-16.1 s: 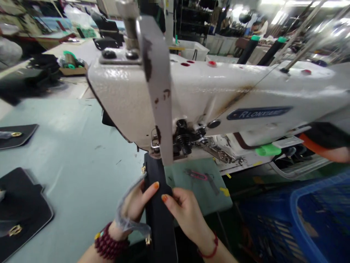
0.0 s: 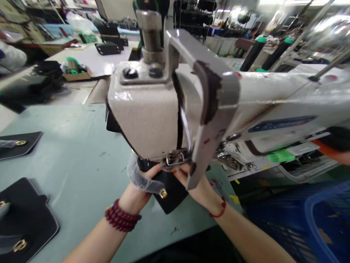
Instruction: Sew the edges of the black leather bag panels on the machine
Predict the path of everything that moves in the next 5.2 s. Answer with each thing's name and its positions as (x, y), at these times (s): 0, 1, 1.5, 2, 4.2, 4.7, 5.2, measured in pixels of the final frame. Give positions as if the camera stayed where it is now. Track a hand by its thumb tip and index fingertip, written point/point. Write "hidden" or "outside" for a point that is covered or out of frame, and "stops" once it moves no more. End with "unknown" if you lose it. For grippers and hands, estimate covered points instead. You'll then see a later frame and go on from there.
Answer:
black leather bag panel with plastic-wrapped handle: (163, 184) (157, 181) (151, 179) (150, 180) (142, 165) (139, 177) (140, 172)
left hand: (167, 164)/(162, 150) (159, 157)/(158, 147) (164, 191)/(168, 195) (165, 189)/(160, 209) (165, 169)/(168, 171) (168, 177)/(171, 172) (148, 181)/(153, 161)
right hand: (174, 170)/(173, 177) (168, 174)/(168, 184) (169, 187)/(170, 201) (173, 196)/(171, 202) (167, 181)/(166, 191) (177, 175)/(176, 183) (159, 171)/(164, 188)

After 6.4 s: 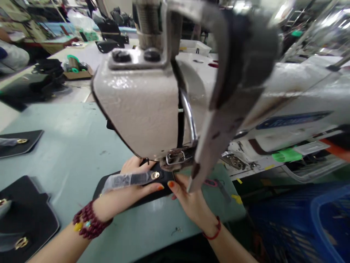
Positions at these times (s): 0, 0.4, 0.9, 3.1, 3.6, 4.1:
black leather bag panel with plastic-wrapped handle: (135, 186) (130, 185) (134, 190) (127, 188) (128, 183) (122, 180)
right hand: (170, 179)/(167, 189) (169, 180)/(163, 185) (166, 203)/(166, 197) (169, 175)/(168, 189) (167, 168)/(170, 188) (166, 165)/(169, 189)

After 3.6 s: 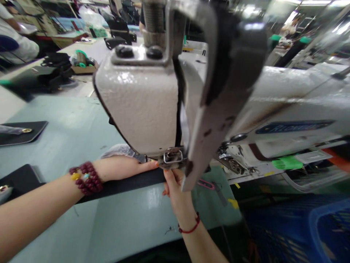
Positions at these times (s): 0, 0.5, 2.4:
right hand: (165, 167)/(167, 187) (164, 164)/(166, 188) (168, 170)/(167, 178)

